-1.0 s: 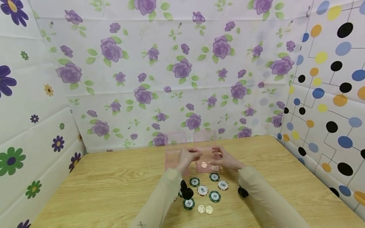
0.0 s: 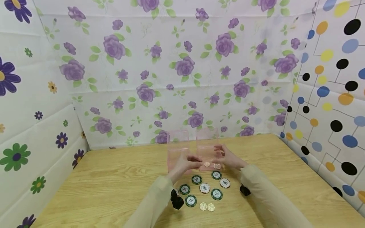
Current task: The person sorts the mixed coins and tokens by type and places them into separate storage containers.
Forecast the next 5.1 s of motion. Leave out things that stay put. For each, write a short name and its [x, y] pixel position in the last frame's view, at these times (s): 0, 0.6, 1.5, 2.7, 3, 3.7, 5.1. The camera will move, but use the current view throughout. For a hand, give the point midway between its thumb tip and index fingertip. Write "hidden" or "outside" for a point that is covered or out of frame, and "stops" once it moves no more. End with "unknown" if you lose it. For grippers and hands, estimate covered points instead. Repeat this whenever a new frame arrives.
gold coin: [203, 206] [203, 206] [203, 206] [204, 205] [204, 205] [203, 204] [203, 179]
left hand: [199, 161] [205, 170] [199, 186] [201, 200] [202, 201] [202, 198] [199, 175]

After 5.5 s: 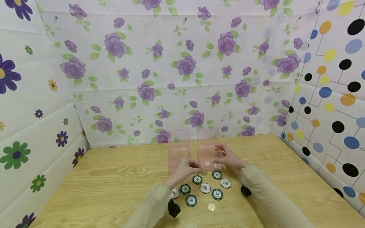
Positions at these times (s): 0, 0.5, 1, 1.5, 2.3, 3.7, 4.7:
gold coin: [204, 172] [202, 160] [206, 155] [206, 152] [212, 165] stops
left hand: [200, 169] [196, 156] [199, 151] [201, 149] [200, 149] [200, 173] [207, 194]

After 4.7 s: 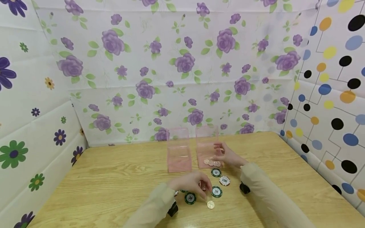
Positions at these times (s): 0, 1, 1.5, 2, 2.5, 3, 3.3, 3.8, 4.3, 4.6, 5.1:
gold coin: [210, 205] [211, 205] [211, 204] [211, 202] [212, 193] [211, 184] [209, 175] [203, 161] [205, 153] [205, 150] [206, 162]
left hand: [206, 192] [209, 199] [209, 199] [209, 197] [209, 187] [208, 177] [205, 170] [198, 157] [199, 149] [200, 147] [199, 145]

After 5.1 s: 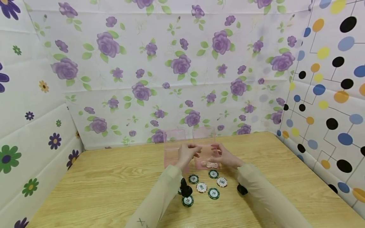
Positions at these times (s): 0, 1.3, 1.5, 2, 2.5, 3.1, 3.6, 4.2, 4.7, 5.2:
left hand: [196, 146] [175, 147] [172, 147] [165, 150] [164, 154] [166, 156] stops

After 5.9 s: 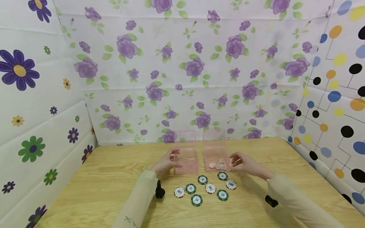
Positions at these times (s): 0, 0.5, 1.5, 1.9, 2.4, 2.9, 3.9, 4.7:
white poker chip: [231, 184] [231, 184] [231, 184] [230, 184] [230, 182] [228, 180] [209, 164] [189, 155]
right hand: [228, 161] [230, 172] [229, 181] [228, 181] [227, 181] [226, 178] [207, 163] [187, 156]

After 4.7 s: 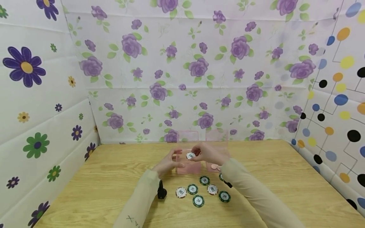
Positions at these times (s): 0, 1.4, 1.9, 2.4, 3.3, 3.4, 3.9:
white poker chip: [191, 156] [189, 168] stops
right hand: [189, 157] [199, 158] [206, 173] [211, 181] [211, 186] stops

